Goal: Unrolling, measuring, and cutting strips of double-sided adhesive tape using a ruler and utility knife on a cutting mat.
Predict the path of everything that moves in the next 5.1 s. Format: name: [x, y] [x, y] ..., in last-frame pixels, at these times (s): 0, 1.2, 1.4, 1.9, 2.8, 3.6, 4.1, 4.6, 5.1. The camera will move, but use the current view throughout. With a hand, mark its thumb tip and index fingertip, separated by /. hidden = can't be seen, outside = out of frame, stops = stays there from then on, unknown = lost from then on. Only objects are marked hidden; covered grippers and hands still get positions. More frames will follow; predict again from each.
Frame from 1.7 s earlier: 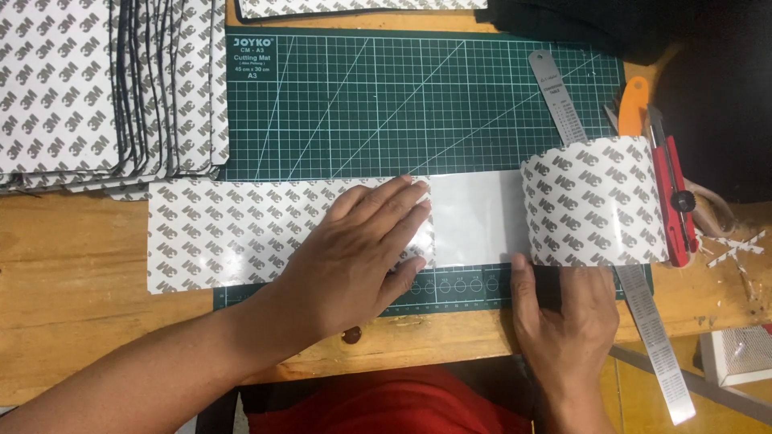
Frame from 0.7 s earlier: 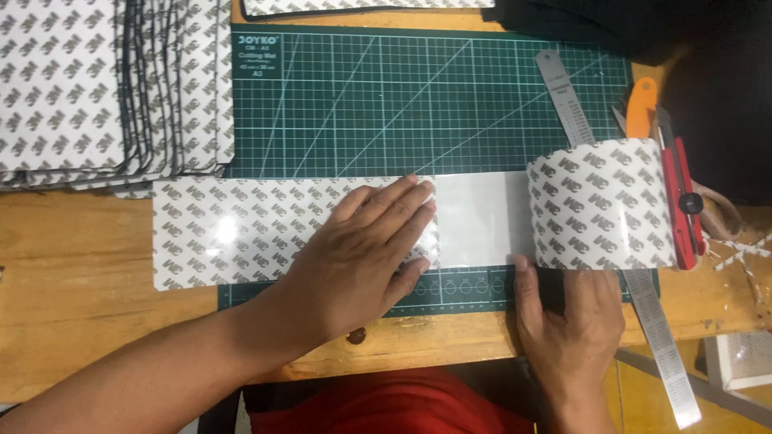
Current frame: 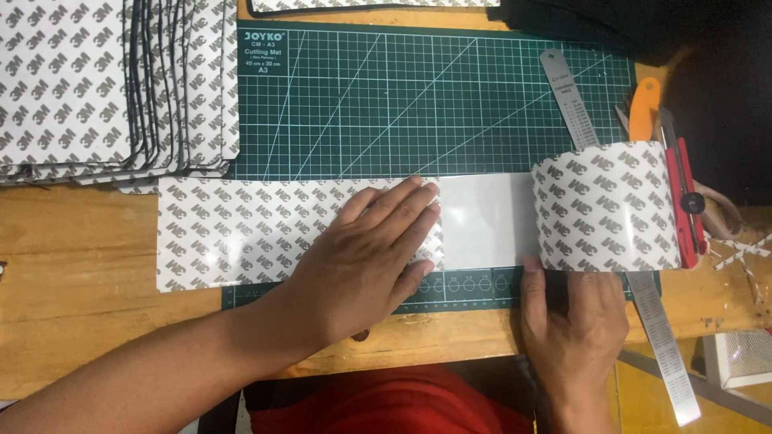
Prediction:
steel ruler: [622, 235] [622, 235] [622, 235] [619, 234] [727, 203] [453, 257] [430, 253] stops
left hand: [430, 265]/[436, 212] [433, 268]/[439, 212] [434, 268]/[437, 211] [433, 269]/[437, 212] [436, 268]/[442, 212] [423, 256]/[438, 204] [414, 254]/[421, 209] [436, 279]/[434, 205] [439, 281]/[437, 206]
right hand: [535, 264]/[560, 267] [539, 272]/[571, 252] [566, 294]/[587, 281] [638, 352]/[671, 314] outside/[679, 391] [459, 411]/[468, 376] [430, 410]/[443, 372] [426, 410]/[423, 387] [427, 414]/[423, 387]

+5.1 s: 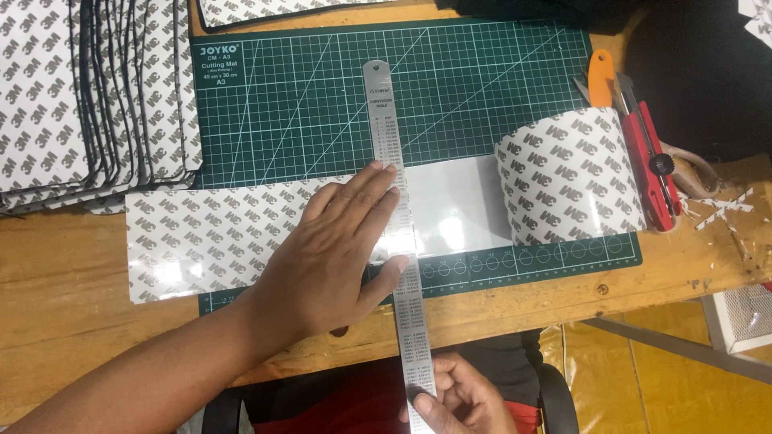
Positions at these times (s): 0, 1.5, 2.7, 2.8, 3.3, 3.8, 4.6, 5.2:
red utility knife: [650, 157] [650, 157] [650, 157] [650, 157] [649, 155] [679, 138] [548, 305] [454, 245]
right hand: [417, 402]/[414, 377] [417, 401]/[415, 376] [441, 388]/[428, 372] [462, 387]/[457, 383] [643, 202]/[680, 153] [702, 180]/[725, 142] [563, 354]/[566, 294] [472, 305]/[470, 247]

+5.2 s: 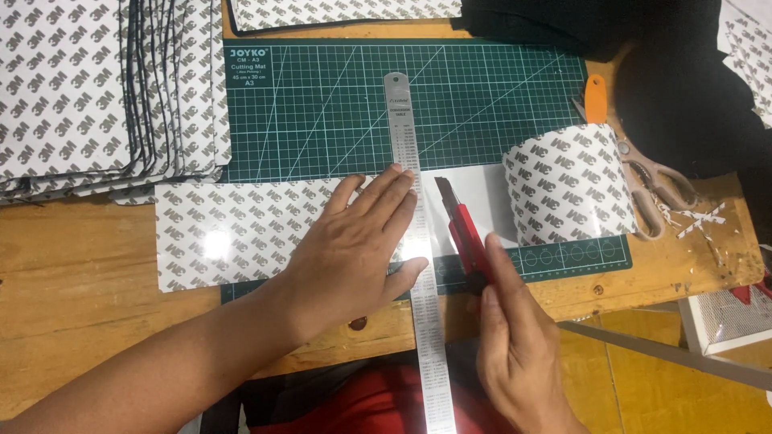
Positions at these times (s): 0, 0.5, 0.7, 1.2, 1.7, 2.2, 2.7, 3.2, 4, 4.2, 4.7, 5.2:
red utility knife: [469, 245] [453, 228] [449, 225] [444, 224] [442, 224] [439, 222] [439, 225] [440, 234] [441, 258] [440, 269] [445, 298] [454, 324]
right hand: [490, 298]/[489, 245] [458, 281]/[461, 228] [455, 279]/[458, 227] [453, 278]/[454, 224] [435, 277]/[450, 214] [429, 278]/[450, 215] [429, 282]/[448, 220] [429, 293]/[449, 231] [431, 322]/[451, 259] [432, 334]/[452, 270] [438, 363]/[454, 303] [447, 388]/[460, 327]

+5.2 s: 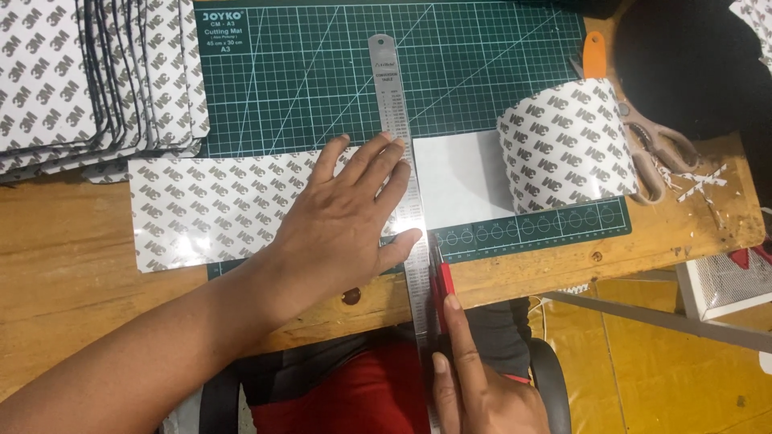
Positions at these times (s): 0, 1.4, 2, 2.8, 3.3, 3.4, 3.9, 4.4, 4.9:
steel ruler: [410, 213] [400, 214] [406, 212] [462, 188] [473, 154] [478, 154] [740, 105] [660, 147] [625, 174]
red utility knife: [446, 295] [702, 177] stops
rectangular strip covered with 3M tape: [275, 204] [275, 204] [276, 210] [292, 228] stops
left hand: [420, 235]/[407, 165] [377, 203]/[360, 148] [384, 205]/[365, 151] [399, 237]/[389, 158] [398, 239]/[392, 177] [398, 236]/[390, 177] stops
right hand: [442, 361]/[455, 300] [695, 180]/[701, 181] [440, 354]/[468, 349] [528, 313]/[536, 276] [536, 322]/[544, 282] [538, 317]/[546, 280] [724, 271]/[735, 244] [702, 275]/[705, 236] [660, 256]/[659, 230]

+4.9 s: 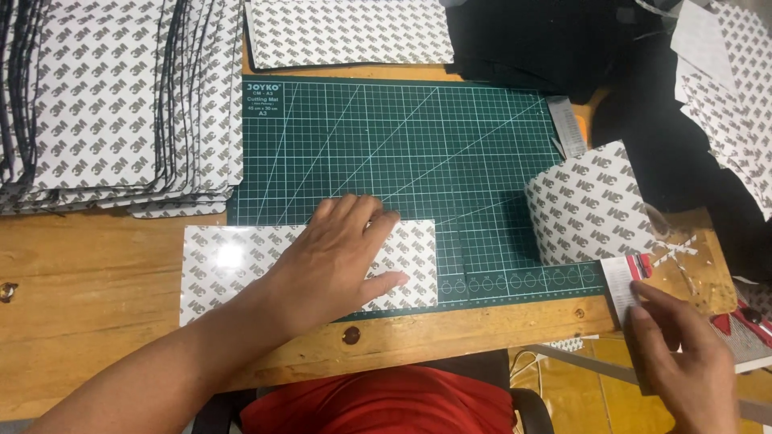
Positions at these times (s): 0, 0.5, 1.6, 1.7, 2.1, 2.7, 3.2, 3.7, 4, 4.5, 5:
roll of 3M double-sided tape: [589, 207] [589, 207] [589, 207] [589, 207] [597, 208] [522, 218] [442, 251] [420, 262] [396, 260] [372, 271] [352, 271]
rectangular strip covered with 3M tape: [310, 270] [315, 263] [381, 167] [381, 164] [384, 157] [386, 148] stops
left hand: [402, 278]/[396, 221] [404, 270]/[396, 209] [405, 248]/[393, 184] [408, 239]/[399, 183] [394, 221]/[385, 167] [392, 203]/[399, 151] [388, 285]/[419, 183] [388, 304]/[424, 179] [384, 322]/[405, 179] [387, 343]/[380, 199] [359, 346]/[358, 212]
right hand: [640, 315]/[638, 291] [576, 311]/[579, 309] [511, 295]/[513, 289] [542, 303]/[556, 296] [615, 282]/[643, 269] [621, 231]/[564, 184] [553, 178]/[455, 184] [527, 167]/[448, 183] [531, 220]/[506, 215] [455, 261]/[465, 261] [511, 269]/[509, 269]

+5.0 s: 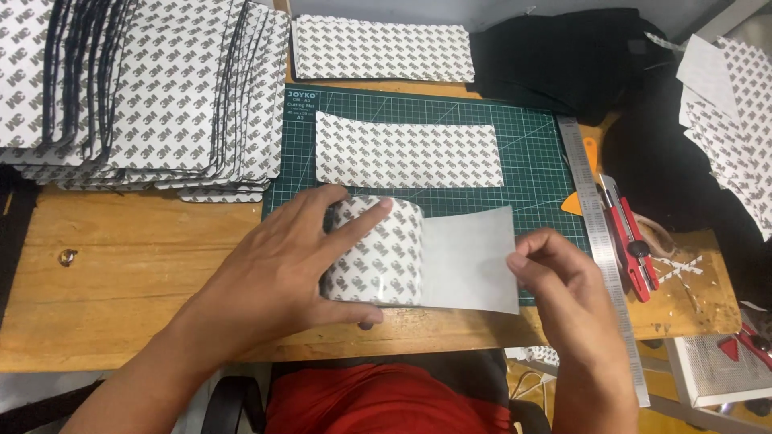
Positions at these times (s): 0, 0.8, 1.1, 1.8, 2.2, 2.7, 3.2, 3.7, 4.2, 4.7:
roll of 3M double-sided tape: [374, 251] [322, 248] [299, 245] [194, 251] [167, 242] [169, 241] [185, 237] [186, 236] [172, 235] [177, 237]
left hand: [374, 323]/[381, 202] [291, 325]/[303, 213] [309, 360]/[287, 211] [181, 329]/[147, 217] [124, 304]/[124, 215] [143, 306]/[153, 247] [206, 297]/[180, 243] [200, 298]/[172, 242] [158, 300]/[128, 238] [191, 292]/[131, 230]
right hand: [517, 265]/[515, 265] [514, 263]/[513, 265] [497, 261]/[498, 268] [499, 258]/[499, 266] [498, 254]/[501, 266] [502, 259]/[501, 263] [498, 262]/[505, 263] [501, 261]/[513, 273] [513, 260]/[516, 267] [520, 258]/[522, 256]

